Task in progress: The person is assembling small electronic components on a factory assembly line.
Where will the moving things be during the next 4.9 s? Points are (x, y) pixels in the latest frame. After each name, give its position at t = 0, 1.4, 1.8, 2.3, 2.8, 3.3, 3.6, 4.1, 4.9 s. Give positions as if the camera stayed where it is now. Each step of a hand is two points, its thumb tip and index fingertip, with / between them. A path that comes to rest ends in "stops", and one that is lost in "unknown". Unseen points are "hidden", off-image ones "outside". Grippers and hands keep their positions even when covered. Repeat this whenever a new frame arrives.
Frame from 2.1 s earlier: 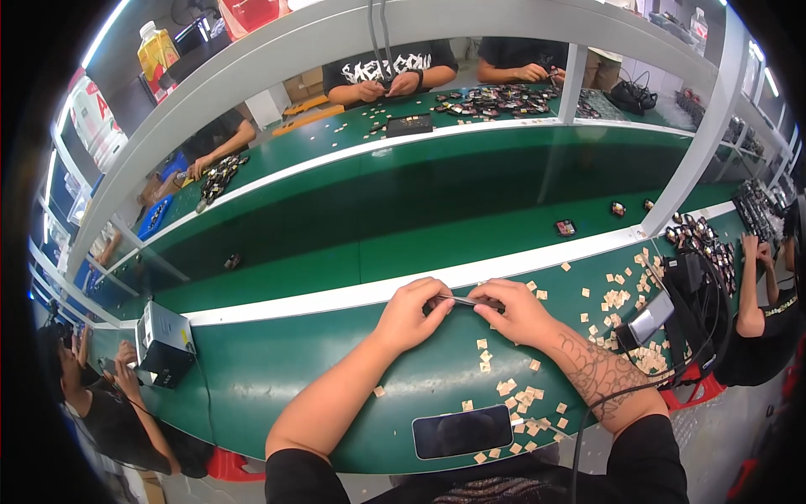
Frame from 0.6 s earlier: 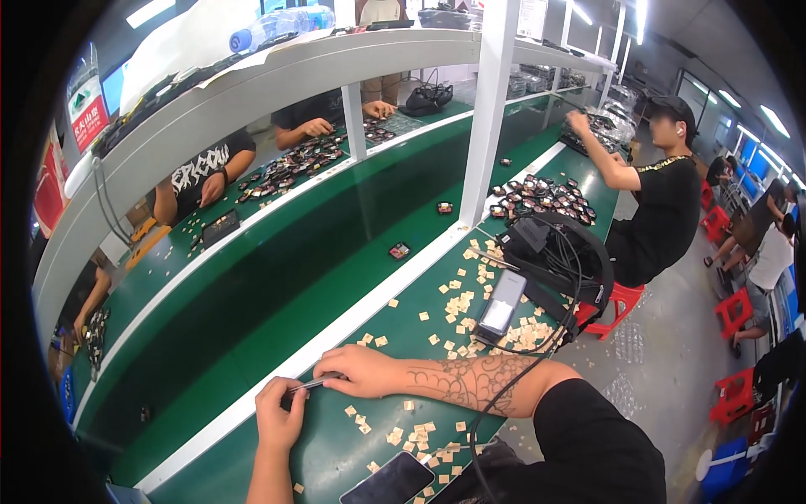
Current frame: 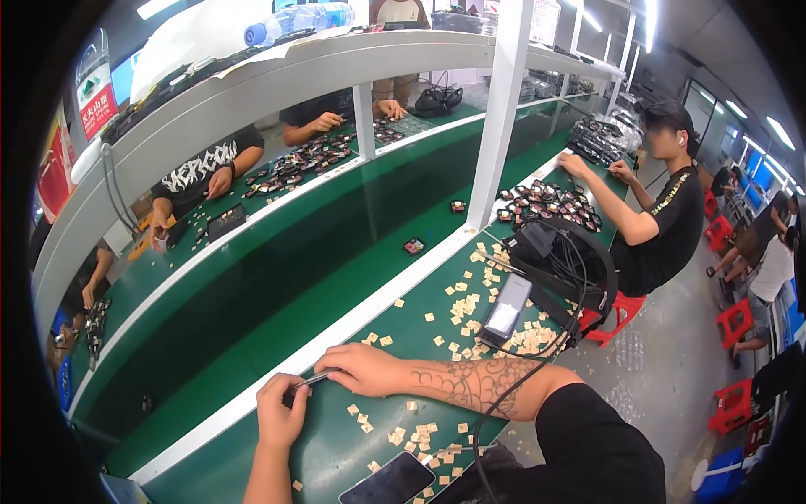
metal tweezers: (315, 379) (328, 364) (338, 329) (341, 332) (333, 356) (336, 402) (341, 404) (348, 397) (346, 391)
small black electronic module: (147, 403) (147, 403) (147, 403) (169, 378) (289, 423) (300, 443) (299, 437) (287, 439) (295, 438)
left hand: (303, 387)/(302, 389) (306, 374)/(304, 377) (229, 349)/(229, 355) (185, 374)/(164, 362) (326, 407)/(315, 380) (342, 426)/(320, 392) (339, 422)/(324, 398) (336, 426)/(320, 401) (335, 429)/(325, 411)
right hand: (330, 376)/(320, 372) (343, 364)/(334, 361) (350, 335)/(337, 332) (350, 335)/(343, 337) (334, 356)/(328, 357) (340, 399)/(330, 402) (352, 399)/(344, 398) (349, 403)/(331, 396) (346, 401)/(337, 396)

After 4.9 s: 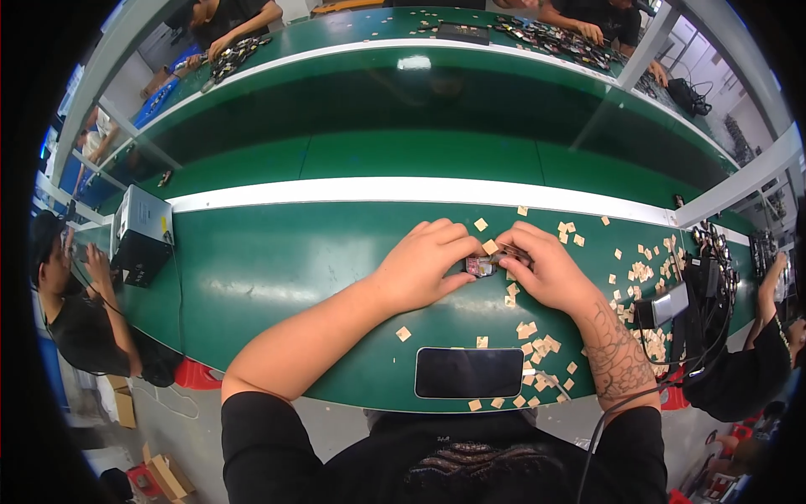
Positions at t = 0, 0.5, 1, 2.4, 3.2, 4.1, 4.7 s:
small black electronic module: (481, 265) (478, 266) (488, 263) (511, 269) (545, 297) (497, 250) (494, 256)
left hand: (466, 278)/(476, 256) (468, 280)/(477, 260) (466, 282)/(478, 268) (439, 278)/(452, 252) (449, 261)/(456, 236) (469, 254)/(469, 249) (470, 268)/(491, 232)
right hand: (503, 262)/(499, 251) (505, 262)/(494, 253) (505, 261)/(496, 250) (462, 266)/(461, 256) (452, 244)/(455, 238) (486, 253)/(488, 244) (488, 253)/(492, 248)

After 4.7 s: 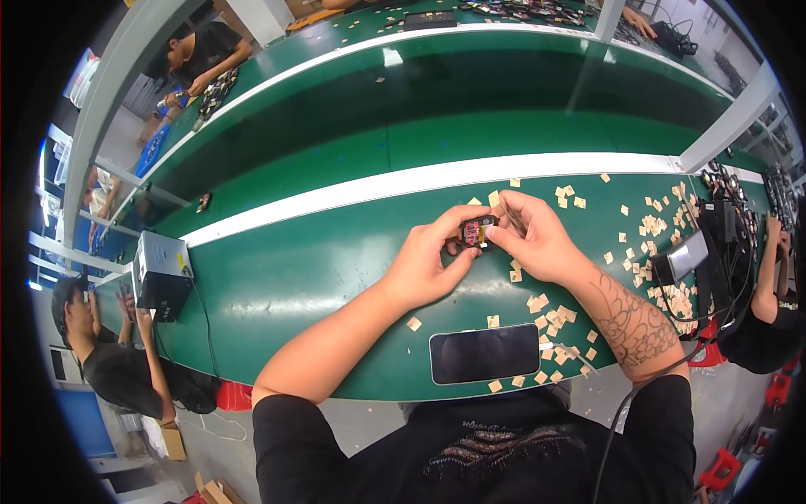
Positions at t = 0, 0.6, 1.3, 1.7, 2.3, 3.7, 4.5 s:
metal tweezers: (511, 217) (504, 216) hidden hidden (487, 208) (503, 255) (512, 239)
small black electronic module: (475, 233) (495, 227) (434, 150) (403, 140) stops
small black electronic module: (203, 203) (203, 203) (203, 203) (203, 203) (215, 193) (477, 257) (471, 256)
left hand: (471, 249)/(484, 210) (480, 250)/(483, 208) (364, 154)/(362, 135) (296, 170)/(270, 151) (232, 193)/(214, 191) (477, 277)/(488, 234) (472, 275)/(476, 239)
right hand: (485, 231)/(489, 226) (484, 227)/(474, 213) (474, 204)/(472, 201) (493, 215)/(492, 218) (495, 212)/(486, 208) (516, 255)/(513, 248) (496, 248)/(486, 236)

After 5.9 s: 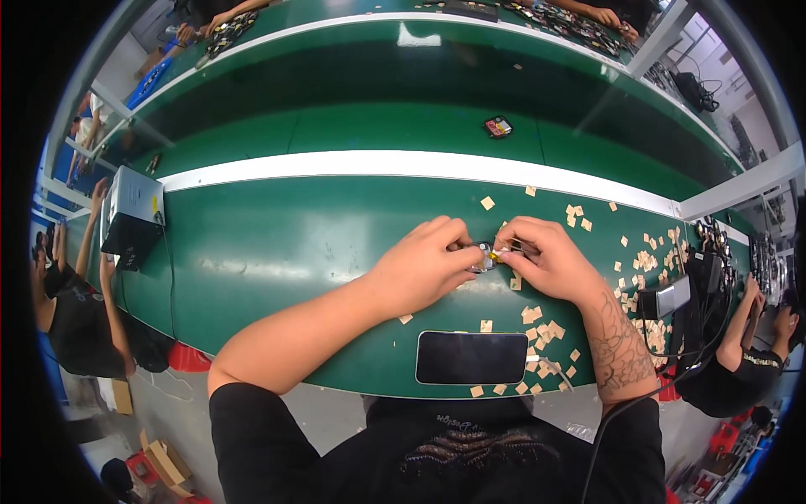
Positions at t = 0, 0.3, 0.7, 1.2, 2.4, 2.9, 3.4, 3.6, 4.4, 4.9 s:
metal tweezers: (516, 249) (523, 247) (502, 256) (511, 254) (509, 209) (499, 211) (499, 240) (505, 223) (490, 201) (480, 187)
small black electronic module: (484, 257) (486, 257) (480, 261) (478, 260) (478, 254) (442, 79) (442, 79) (442, 79) (480, 103) (552, 137)
left hand: (466, 277)/(479, 263) (465, 278)/(478, 264) (468, 277)/(473, 258) (467, 277)/(477, 249) (466, 289)/(476, 266) (456, 257)/(464, 214) (454, 229)/(461, 214) (437, 115)/(432, 87) (448, 105)/(457, 91) (438, 206)/(464, 181)
right hand: (505, 257)/(500, 249) (506, 256)/(498, 240) (496, 261)/(490, 247) (493, 263)/(489, 246) (516, 216)/(507, 214) (511, 222)/(501, 216) (484, 245)/(488, 243) (490, 227)/(492, 224) (468, 225)/(472, 221) (477, 218)/(472, 206)

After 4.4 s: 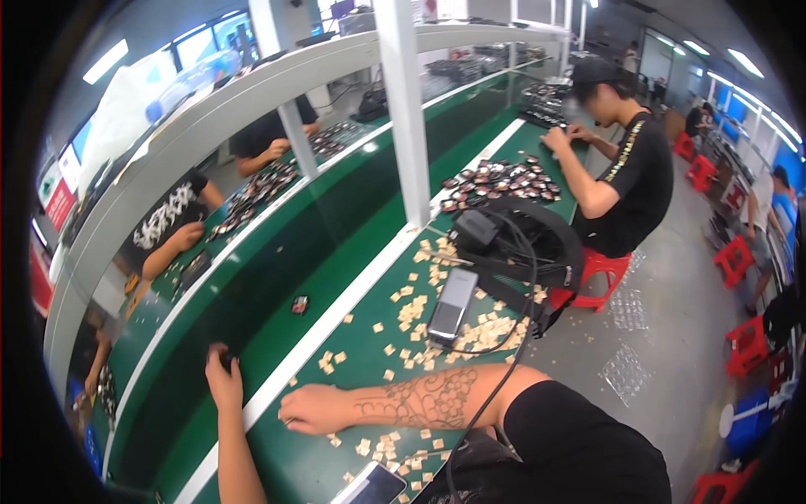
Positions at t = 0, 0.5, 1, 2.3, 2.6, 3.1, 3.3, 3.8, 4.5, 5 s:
metal tweezers: (286, 406) (277, 402) (306, 425) (297, 411) (296, 416) (295, 416) (295, 416) stops
left hand: (232, 362)/(225, 350) (278, 431)/(271, 405) (309, 431)/(297, 417) (293, 424)/(289, 420) (294, 426)/(291, 424) (292, 426)/(290, 424) (293, 428)/(291, 425) (302, 432)/(295, 429) stops
right hand: (294, 429)/(296, 423) (295, 419)/(287, 415) (317, 425)/(301, 423) (305, 411)/(300, 409) (303, 416)/(298, 412) (301, 416)/(294, 411) (298, 415)/(293, 411) (304, 419)/(305, 416) (307, 425)/(304, 420) (301, 420)/(299, 416)

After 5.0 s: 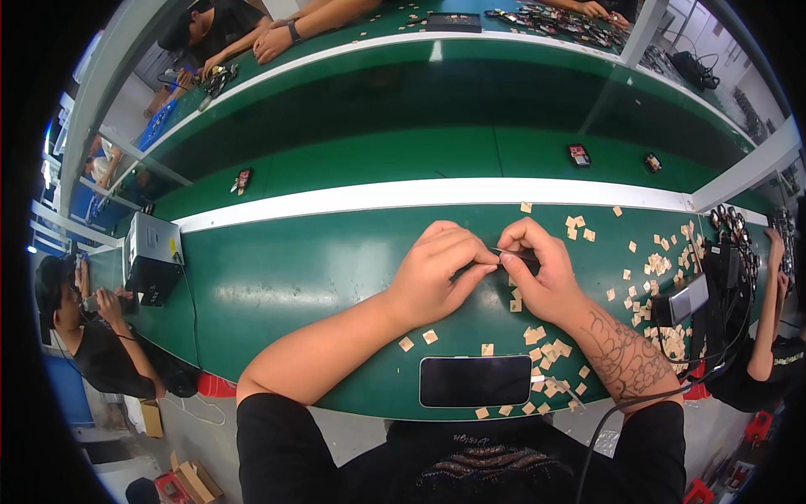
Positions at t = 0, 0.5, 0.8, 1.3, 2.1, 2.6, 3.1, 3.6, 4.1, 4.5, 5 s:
metal tweezers: (509, 253) (510, 259) (509, 257) (491, 245) (486, 251) (496, 269) (487, 256) (501, 278) (503, 287) (503, 289) (506, 296)
left hand: (486, 269)/(489, 261) (483, 266)/(486, 259) (481, 259)/(482, 254) (478, 253)/(476, 247) (474, 253)/(471, 239) (478, 261)/(475, 260) (476, 253)/(475, 250) (478, 264)/(476, 260) (479, 271)/(480, 267) (479, 270)/(479, 267) (481, 275)/(479, 273)
right hand: (502, 253)/(506, 248) (494, 271)/(500, 247) (493, 273)/(493, 253) (500, 258)/(494, 245) (492, 261)/(492, 252) (495, 253)/(497, 251) (489, 266)/(485, 251) (490, 261)/(488, 268) (493, 269)/(498, 276) (495, 265)/(498, 276) (497, 267)/(497, 283)

